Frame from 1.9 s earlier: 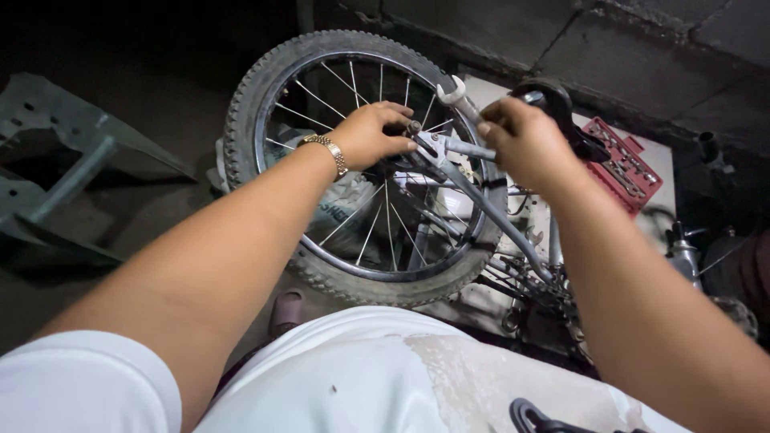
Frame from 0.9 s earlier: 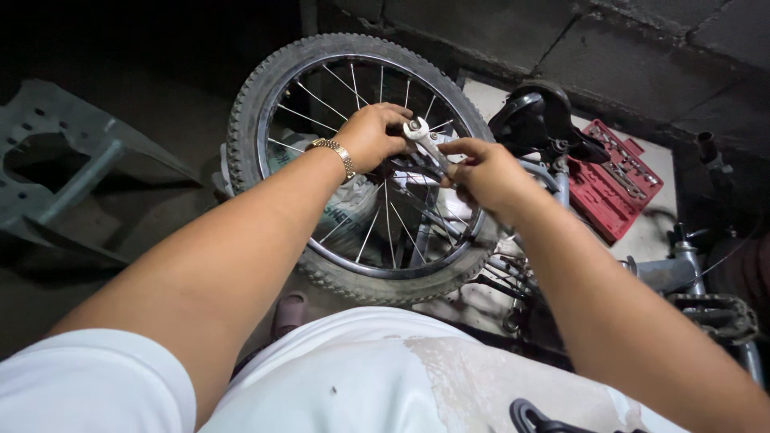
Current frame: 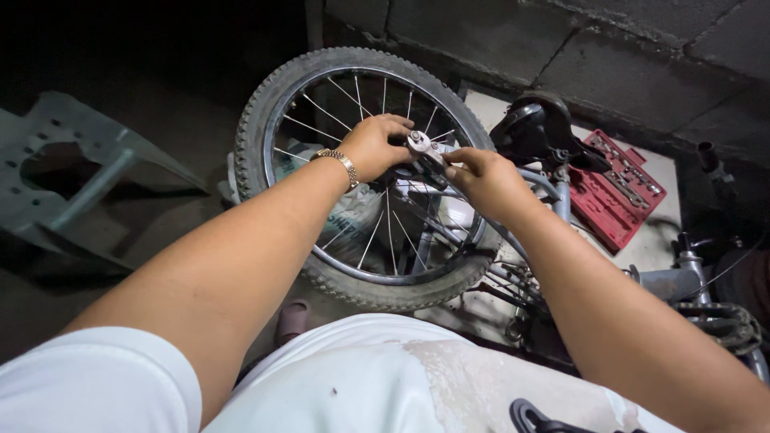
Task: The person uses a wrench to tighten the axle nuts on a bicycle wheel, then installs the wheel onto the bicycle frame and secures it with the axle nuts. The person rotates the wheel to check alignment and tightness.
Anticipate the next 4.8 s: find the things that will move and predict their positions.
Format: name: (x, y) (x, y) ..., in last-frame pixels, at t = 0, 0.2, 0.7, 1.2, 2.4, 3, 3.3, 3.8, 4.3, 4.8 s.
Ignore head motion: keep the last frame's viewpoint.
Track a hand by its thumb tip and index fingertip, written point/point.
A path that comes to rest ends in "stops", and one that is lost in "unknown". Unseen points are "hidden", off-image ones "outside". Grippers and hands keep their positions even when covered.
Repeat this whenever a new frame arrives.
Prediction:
silver combination wrench: (463, 179) (471, 172) (472, 122) (485, 148) (423, 200) (472, 185) (484, 172) (485, 170) (448, 201) (463, 189)
left hand: (411, 159)/(414, 138) (411, 159)/(414, 138) (415, 159)/(415, 138) (412, 158)/(410, 137) (414, 147)/(421, 130) (426, 154)/(427, 137) (427, 157)/(427, 137) (416, 161)/(422, 139) (402, 158)/(403, 142) (406, 163)/(409, 142)
right hand: (446, 174)/(447, 160) (455, 166)/(450, 149) (466, 132)/(445, 122) (469, 142)/(467, 123) (420, 185)/(422, 161) (481, 193)/(458, 161) (493, 180)/(467, 155) (476, 168)/(463, 151) (438, 193)/(436, 182) (460, 185)/(452, 163)

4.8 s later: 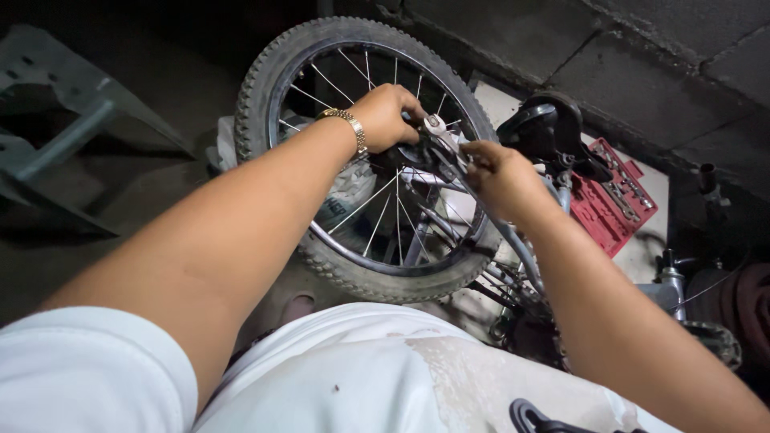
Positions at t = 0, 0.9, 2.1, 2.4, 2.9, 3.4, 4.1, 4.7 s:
bicycle wheel with knobby tire: (371, 160) (386, 155) (390, 151) (351, 121) (276, 82) (328, 65) (582, 36) (657, 29)
silver combination wrench: (470, 173) (517, 201) (505, 266) (481, 242) (441, 196) (499, 175) (669, 223) (668, 240)
left hand: (415, 142)/(421, 120) (437, 137)/(448, 115) (310, 86)/(284, 81) (259, 58)/(248, 59) (134, 21)/(127, 31) (181, 11)/(180, 17) outside outside
right hand: (467, 169)/(463, 146) (505, 204)/(504, 202) (489, 234)/(493, 240) (466, 211)/(476, 218) (439, 158)/(437, 170) (497, 142)/(494, 154) (676, 193)/(681, 189) (730, 201)/(705, 188)

